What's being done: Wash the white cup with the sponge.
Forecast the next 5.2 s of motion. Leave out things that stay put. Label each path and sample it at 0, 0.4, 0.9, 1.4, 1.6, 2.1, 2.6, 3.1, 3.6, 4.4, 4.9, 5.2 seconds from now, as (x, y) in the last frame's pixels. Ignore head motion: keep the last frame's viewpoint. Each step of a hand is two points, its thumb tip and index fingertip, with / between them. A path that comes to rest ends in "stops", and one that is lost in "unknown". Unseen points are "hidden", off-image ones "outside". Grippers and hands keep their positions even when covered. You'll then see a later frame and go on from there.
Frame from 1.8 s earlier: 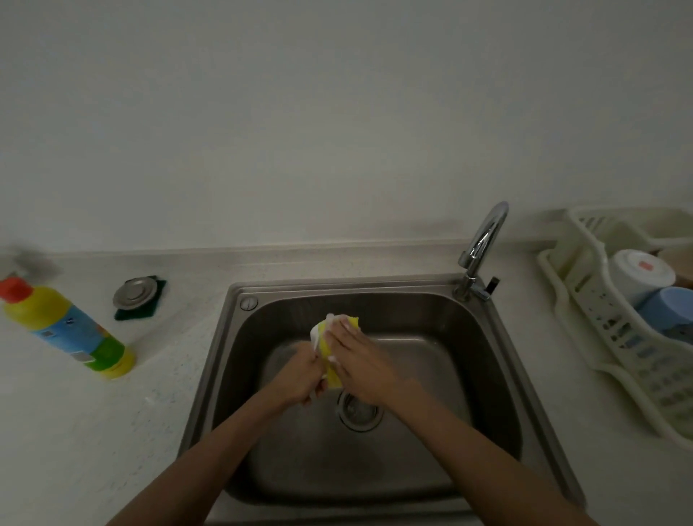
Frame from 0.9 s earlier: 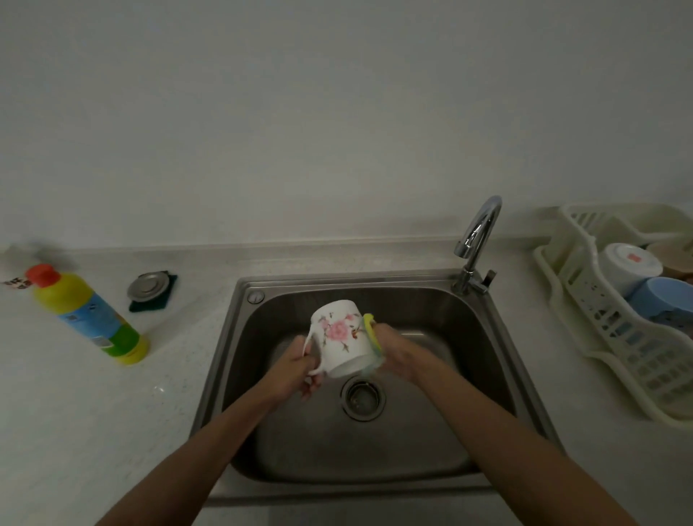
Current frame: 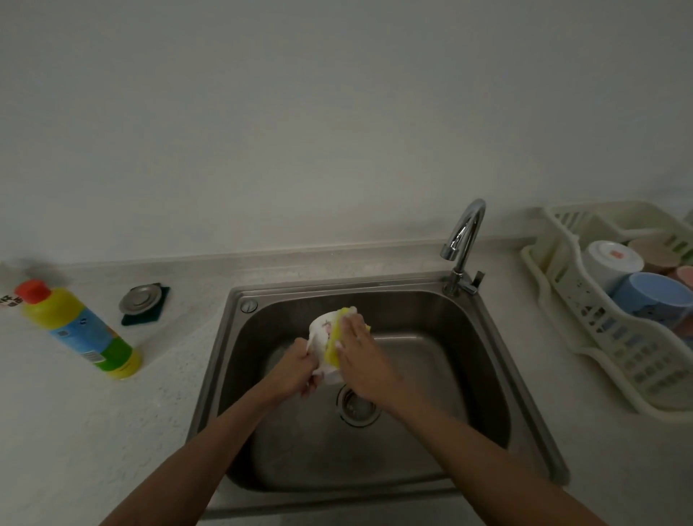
white cup with pink flowers: (327, 343) (342, 343) (333, 339) (334, 351) (339, 348) (347, 354) (330, 351) (336, 356) (339, 354) (339, 358) (333, 379) (325, 371)
yellow and blue-green sponge: (340, 335) (359, 324) (356, 331) (346, 323) (363, 335) (375, 350) (354, 342) (351, 315) (352, 317) (359, 331) (334, 331) (346, 342)
left hand: (318, 355)/(315, 358) (314, 359)/(314, 358) (313, 358)/(317, 358) (318, 369)/(321, 371) (314, 362)/(318, 364) (322, 348)/(329, 363) (319, 345)/(322, 360) (321, 342)/(320, 358) (322, 344)/(322, 362) (320, 350)/(321, 367) (318, 360)/(317, 380) (308, 363)/(313, 381)
right hand: (338, 345)/(344, 315) (357, 312)/(347, 334) (357, 330)/(355, 319) (347, 325)/(347, 307) (361, 326)/(347, 329) (372, 335)/(356, 339) (337, 361)/(351, 327) (352, 324)/(353, 338) (356, 325)/(357, 325) (363, 330)/(367, 349) (332, 344)/(319, 341) (344, 350)/(342, 364)

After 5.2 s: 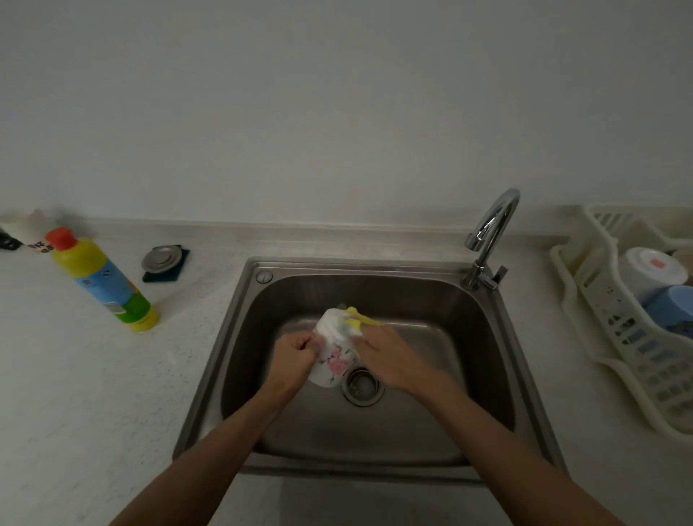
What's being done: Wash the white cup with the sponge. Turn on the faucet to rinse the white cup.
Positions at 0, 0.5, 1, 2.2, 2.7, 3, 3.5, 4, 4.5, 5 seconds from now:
white cup with pink flowers: (332, 349) (313, 321) (310, 311) (434, 333) (437, 312) (445, 305) (443, 304) (432, 308) (416, 292) (451, 294)
yellow and blue-green sponge: (356, 322) (360, 290) (347, 251) (360, 253) stops
left hand: (316, 339)/(319, 357) (288, 321)/(291, 334) (288, 312)/(289, 318) (411, 336)/(407, 353) (416, 312)/(416, 325) (422, 303)/(421, 317) (420, 303)/(418, 315) (416, 305)/(420, 322) (410, 310)/(407, 315) (451, 321)/(457, 330)
right hand: (353, 330)/(350, 344) (374, 280)/(365, 285) (365, 247)/(365, 251) (456, 323)/(458, 328) (498, 284)/(498, 285) (503, 267)/(500, 271) (495, 278)/(491, 281) (444, 315)/(439, 320) (435, 303)/(432, 287) (458, 300)/(472, 274)

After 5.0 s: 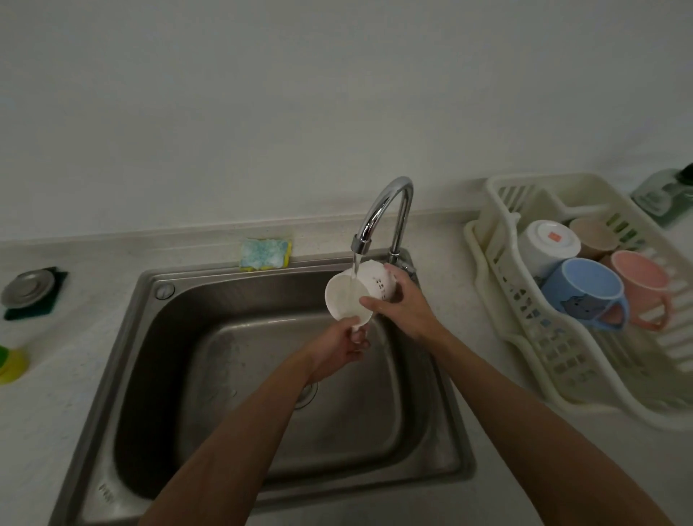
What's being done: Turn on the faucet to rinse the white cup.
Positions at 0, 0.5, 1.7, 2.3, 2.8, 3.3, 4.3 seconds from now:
white cup with pink flowers: (358, 293) (370, 320) (341, 319) (323, 315) (336, 309) (349, 295) (381, 299)
left hand: (361, 321)/(366, 330) (353, 298)/(348, 309) (334, 331)/(335, 346) (312, 326)/(304, 328) (323, 322)/(317, 322) (334, 316)/(326, 314) (367, 287)/(356, 305)
right hand: (360, 302)/(381, 267) (361, 295)/(369, 296) (350, 312)/(356, 308) (357, 323)/(357, 330) (342, 332)/(347, 321) (349, 315)/(364, 301) (375, 294)/(393, 268)

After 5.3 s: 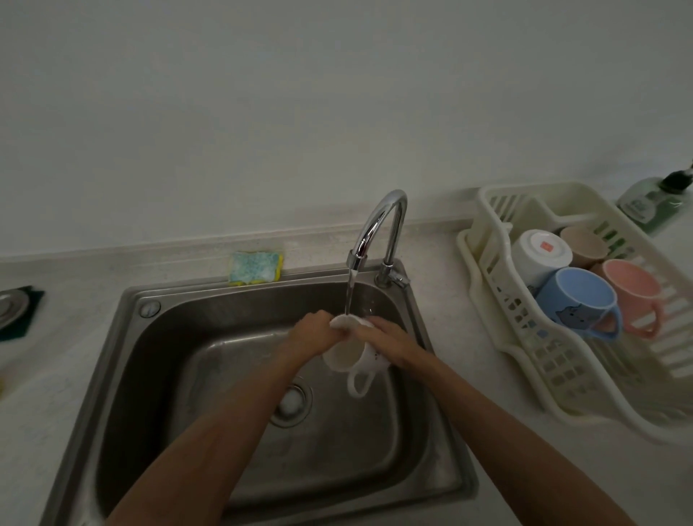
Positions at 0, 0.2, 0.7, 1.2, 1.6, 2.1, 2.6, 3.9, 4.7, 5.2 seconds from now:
white cup with pink flowers: (355, 347) (355, 322) (325, 321) (330, 329) (322, 339) (331, 334) (322, 352) (337, 349) (356, 341) (344, 324)
left hand: (345, 332)/(337, 337) (348, 344)/(357, 359) (313, 339)/(320, 347) (316, 344)/(322, 350) (305, 343)/(306, 348) (308, 336)/(304, 341) (300, 349)/(294, 347) (315, 354)/(319, 369) (338, 341)/(340, 338) (316, 304)/(330, 308)
right hand: (350, 324)/(353, 321) (358, 317)/(372, 301) (330, 339)/(336, 335) (353, 323)/(351, 320) (342, 333)/(340, 318) (333, 348)/(340, 349) (326, 328)/(325, 330) (346, 337)/(351, 328) (357, 320)/(370, 310) (351, 305)/(363, 306)

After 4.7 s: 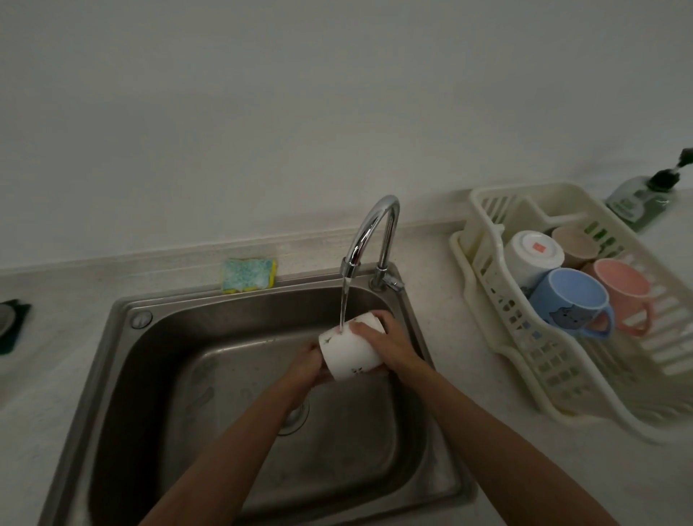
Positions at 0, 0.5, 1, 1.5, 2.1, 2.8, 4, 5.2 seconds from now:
white cup with pink flowers: (352, 346) (339, 330) (335, 335) (336, 335) (343, 327) (342, 329) (337, 340) (341, 356)
left hand: (333, 347)/(335, 343) (310, 310)/(324, 314) (323, 315)/(323, 323) (327, 310)/(326, 320) (314, 296)/(323, 311) (331, 305)/(333, 312) (331, 320)/(332, 326) (323, 324)/(317, 351)
right hand: (352, 325)/(365, 315) (346, 311)/(357, 311) (333, 314)/(354, 313) (345, 311)/(355, 308) (359, 305)/(368, 303) (352, 317)/(364, 301) (339, 323)/(358, 315) (341, 312)/(345, 317)

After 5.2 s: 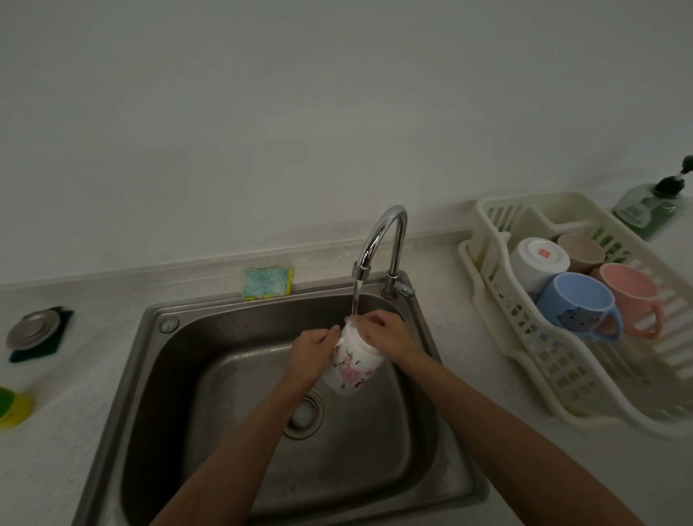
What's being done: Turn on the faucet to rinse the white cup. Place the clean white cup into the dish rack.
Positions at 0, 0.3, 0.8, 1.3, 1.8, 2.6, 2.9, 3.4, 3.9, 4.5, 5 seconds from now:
white cup with pink flowers: (354, 358) (349, 356) (351, 350) (351, 342) (353, 347) (352, 350) (347, 351) (347, 347) (363, 354) (345, 356) (521, 317)
left hand: (337, 327)/(331, 352) (326, 328)/(322, 350) (326, 330)/(326, 351) (325, 346)/(319, 349) (329, 356)/(332, 375) (327, 356)/(331, 374) (322, 355)/(325, 373) (317, 357)/(307, 374) (314, 384)/(321, 386) (360, 403)/(340, 337) (529, 371)/(491, 299)
right hand: (354, 316)/(358, 321) (350, 330)/(353, 323) (351, 316)/(352, 323) (368, 342)/(369, 334) (371, 334)/(375, 338) (396, 300)/(389, 291) (409, 288)/(401, 275) (374, 342)/(349, 351) (366, 340)/(376, 324) (327, 369)/(346, 306) (515, 337)/(548, 268)

